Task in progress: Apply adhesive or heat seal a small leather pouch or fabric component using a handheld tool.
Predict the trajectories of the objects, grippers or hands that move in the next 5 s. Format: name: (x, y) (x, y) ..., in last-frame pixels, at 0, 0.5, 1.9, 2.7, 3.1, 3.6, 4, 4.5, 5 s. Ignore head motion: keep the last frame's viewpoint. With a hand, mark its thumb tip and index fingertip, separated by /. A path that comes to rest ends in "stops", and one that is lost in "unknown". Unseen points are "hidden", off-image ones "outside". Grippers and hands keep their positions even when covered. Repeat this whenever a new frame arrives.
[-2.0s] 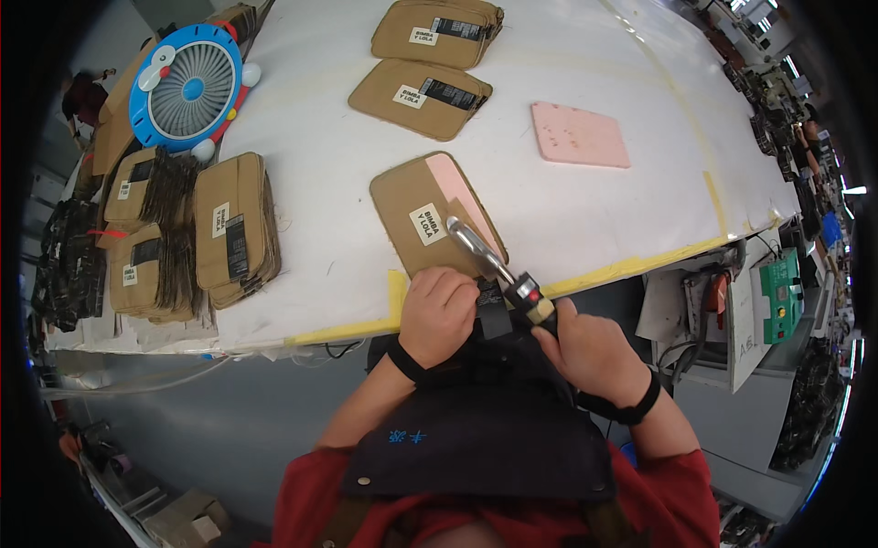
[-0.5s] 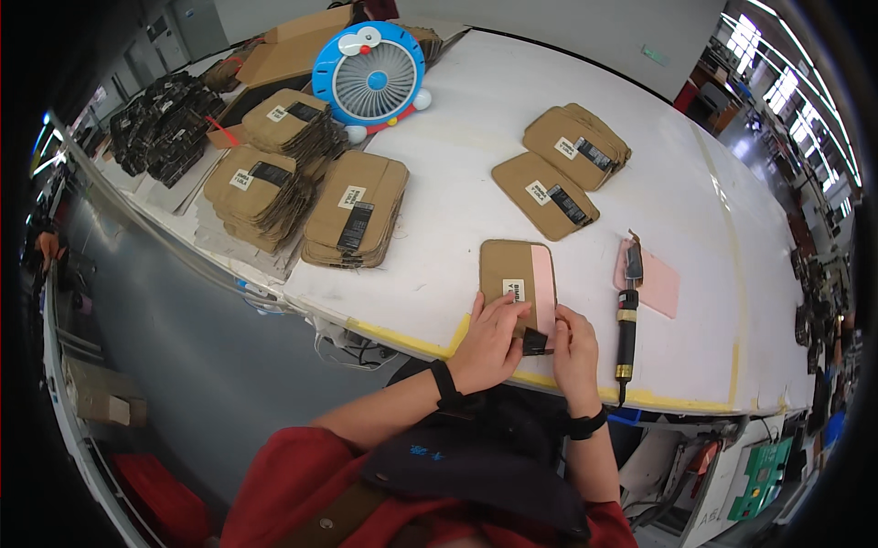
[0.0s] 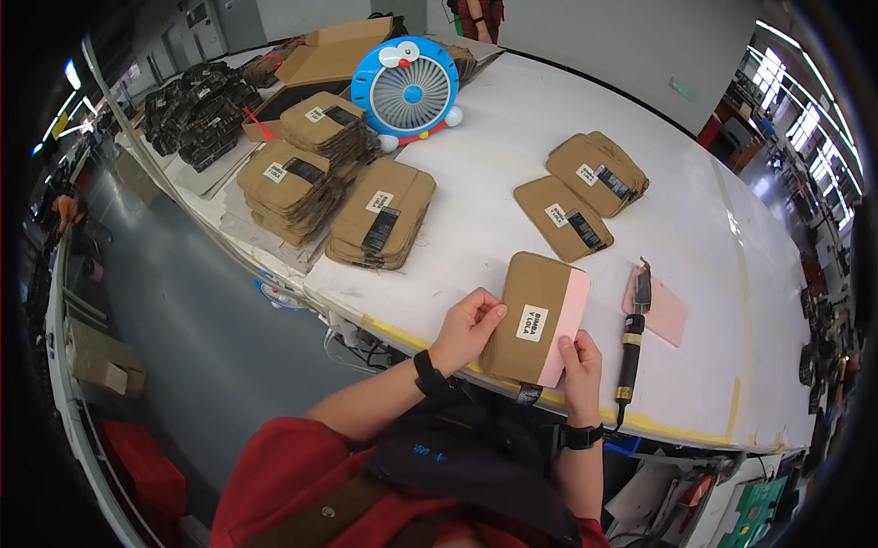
handheld heat iron: (635, 329) (635, 329) (635, 329) (635, 329) (635, 329) (635, 329) (602, 337) (567, 364) (568, 330)
pink insert card: (568, 322) (591, 319) (602, 320) (562, 352) (551, 342) (573, 319) stops
tan fabric pouch: (530, 319) (395, 222) stops
tan fabric pouch: (562, 218) (562, 218) (537, 271) (510, 334) (512, 331) (525, 328) (533, 327) stops
left hand: (503, 309)/(500, 312) (370, 197)/(369, 184) (525, 308)/(526, 303) (498, 376)/(506, 326) (515, 374)/(513, 321) (526, 387)/(532, 343) (522, 399)/(546, 387) (524, 395)/(539, 392) (524, 395)/(534, 393)
right hand: (564, 337)/(557, 340) (606, 340)/(599, 329) (615, 344)/(606, 333) (577, 366)/(576, 354) (558, 358)/(568, 342) (596, 370)/(613, 354) (598, 387)/(610, 365) (564, 403)/(579, 409) (561, 371)/(577, 380)

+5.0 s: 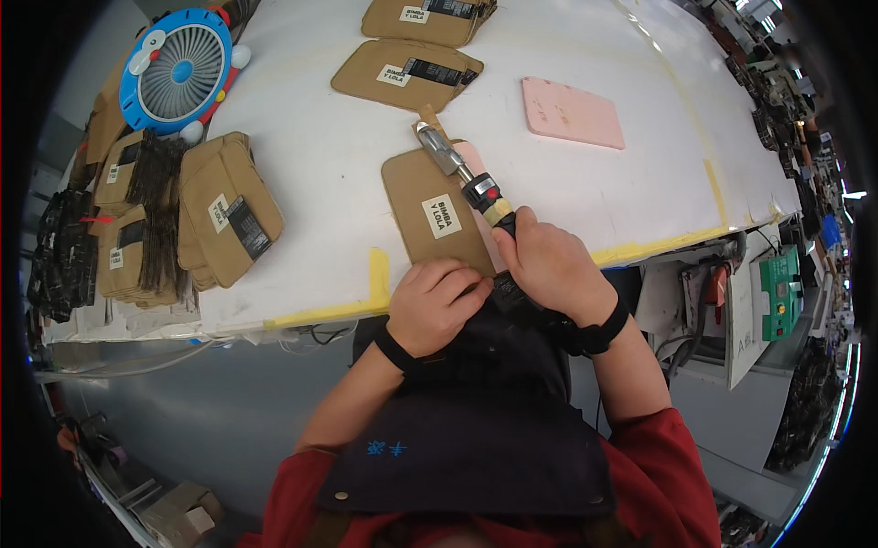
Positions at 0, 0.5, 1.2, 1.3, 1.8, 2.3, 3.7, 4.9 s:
handheld heat iron: (481, 193) (505, 214) (524, 257) (519, 255) (494, 237) (481, 185) (488, 193) (517, 288)
right hand: (501, 243)/(527, 243) (524, 260)/(551, 258) (542, 303)/(568, 294) (533, 301)/(559, 293) (506, 284)/(533, 286) (496, 231)/(523, 238) (500, 243)/(526, 246) (523, 330)/(550, 326)

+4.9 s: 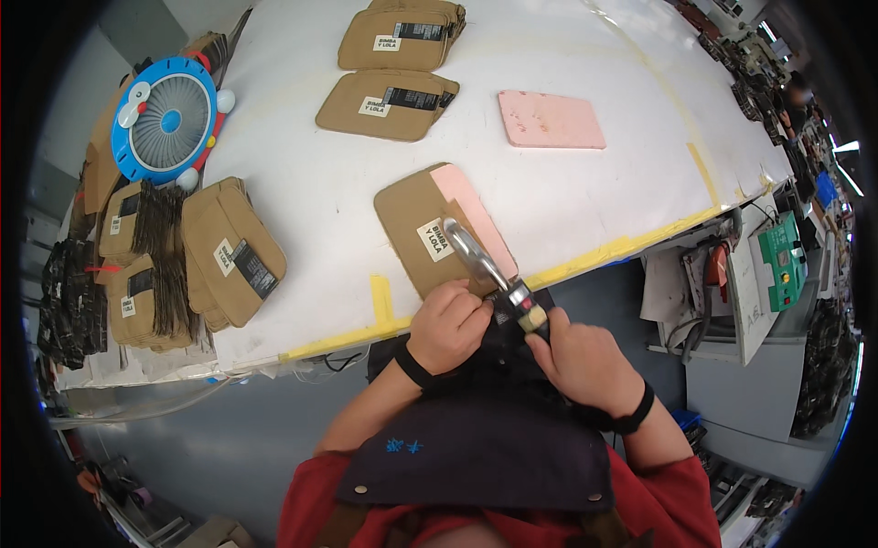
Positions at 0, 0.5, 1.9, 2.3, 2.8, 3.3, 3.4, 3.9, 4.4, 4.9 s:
handheld heat iron: (517, 297) (499, 167) (583, 161) stops
pink insert card: (475, 215) (475, 215) (490, 222) (488, 227) (507, 204) (502, 211) (504, 211) (510, 164) (490, 246) (467, 189)
tan fabric pouch: (432, 237) (435, 235) (271, 226) (245, 248) (215, 250) stops
tan fabric pouch: (386, 105) (386, 105) (386, 105) (386, 105) (386, 105) (385, 101) (384, 102) (433, 249) (427, 266) (435, 220)
left hand: (485, 306)/(485, 310) (484, 307)/(480, 288) (236, 236)/(243, 246) (218, 259)/(212, 268) (288, 164)/(287, 144) (417, 138)/(414, 131) (409, 127)/(406, 121) (445, 315)/(434, 304) (466, 301)/(424, 246) (491, 262)/(448, 212)
right hand: (528, 336)/(554, 329) (525, 201)/(543, 203) (529, 207)/(519, 209) (523, 214)/(514, 214) (544, 198)/(533, 196) (540, 203)/(528, 202) (543, 202)/(531, 201) (541, 166)/(537, 161) (518, 229)/(514, 219) (489, 211)/(490, 184)

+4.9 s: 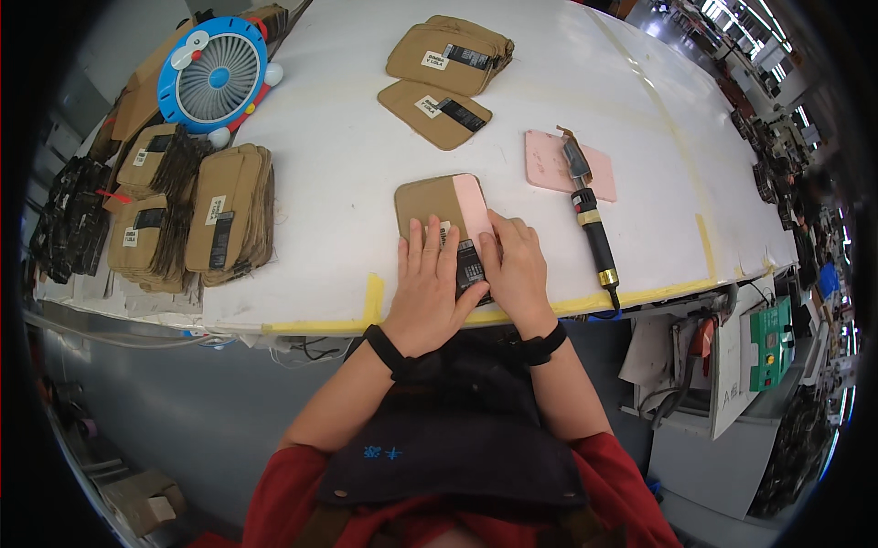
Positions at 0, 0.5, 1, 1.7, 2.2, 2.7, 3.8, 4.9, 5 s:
handheld heat iron: (586, 210) (575, 203) (484, 229) (509, 312) (505, 284) (487, 226) (503, 316) (515, 350) (514, 333)
left hand: (480, 287)/(450, 231) outside (463, 290)/(448, 248) (467, 315)/(480, 310) (467, 315)/(476, 307) (470, 317)/(477, 311) (468, 319)/(473, 315) stops
right hand: (489, 238)/(495, 213) (579, 253)/(593, 231) (514, 270)/(521, 262) (522, 349)/(547, 353) (522, 327)/(548, 328) (503, 278)/(528, 287) (503, 360)/(529, 365) (522, 389)/(550, 394) (521, 376)/(551, 379)

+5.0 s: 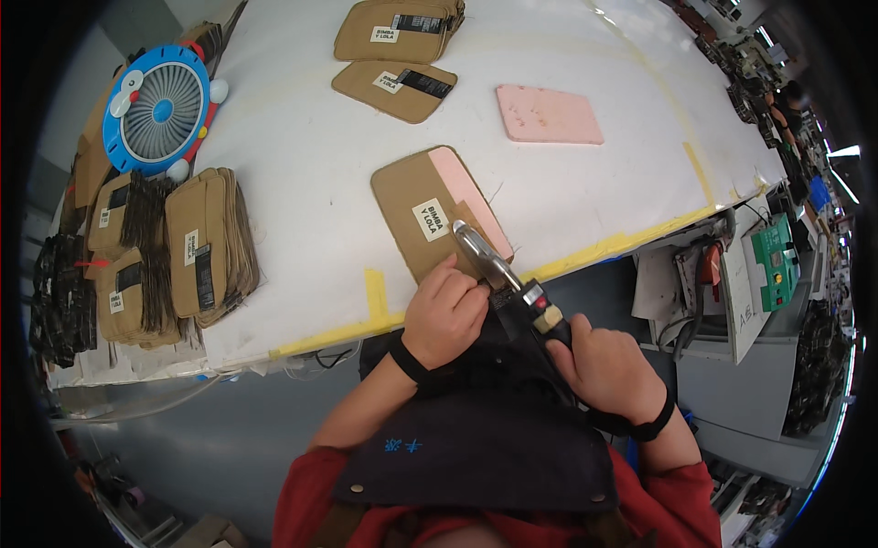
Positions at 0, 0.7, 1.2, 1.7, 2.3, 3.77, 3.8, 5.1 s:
handheld heat iron: (532, 300) (485, 215) (523, 302) (469, 159) (566, 156) stops
pink insert card: (468, 196) (468, 196) (468, 196) (468, 196) (463, 188) (502, 188) (505, 186) (462, 203)
tan fabric pouch: (428, 219) (431, 219) (429, 218) (436, 216) (427, 220) (212, 244) stops
tan fabric pouch: (394, 89) (394, 89) (394, 89) (394, 89) (394, 89) (410, 122) (409, 136) (412, 229)
left hand: (480, 295)/(484, 293) (479, 293)/(484, 291) (476, 295)/(481, 293) (479, 282)/(482, 262) (433, 269)/(442, 225) (421, 196)/(423, 173) (420, 213)/(422, 195) (445, 276)/(395, 218)
right hand: (548, 342)/(577, 339) (509, 263)/(537, 267) (535, 343)/(563, 340) (503, 194)/(522, 200) (493, 211)/(493, 197) (534, 191)/(527, 192) (536, 191)/(528, 192) (477, 194)/(468, 178)

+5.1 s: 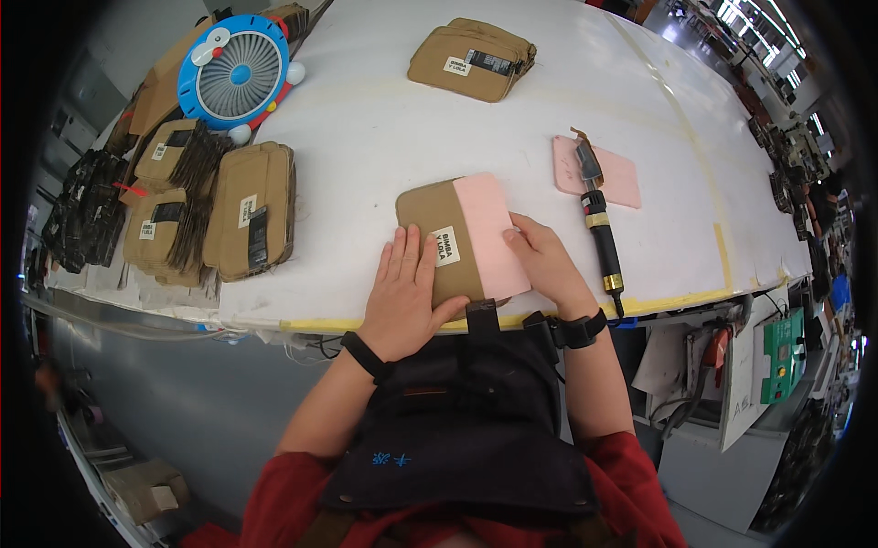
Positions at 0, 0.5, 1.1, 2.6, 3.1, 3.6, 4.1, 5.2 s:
handheld heat iron: (595, 212) (595, 212) (519, 256) (486, 217) (516, 304) (522, 328) (512, 301) (534, 322)
left hand: (460, 299)/(427, 234) (462, 289)/(438, 237) (470, 312)/(494, 300) (473, 312)/(482, 305) (473, 311)/(479, 308) stops
right hand: (506, 231)/(501, 215) (506, 260)/(516, 233) (549, 299)/(546, 273) (500, 259)/(525, 269) (523, 342)/(547, 341) (525, 364)/(549, 364) (516, 343)/(542, 346) (546, 366)/(576, 360)

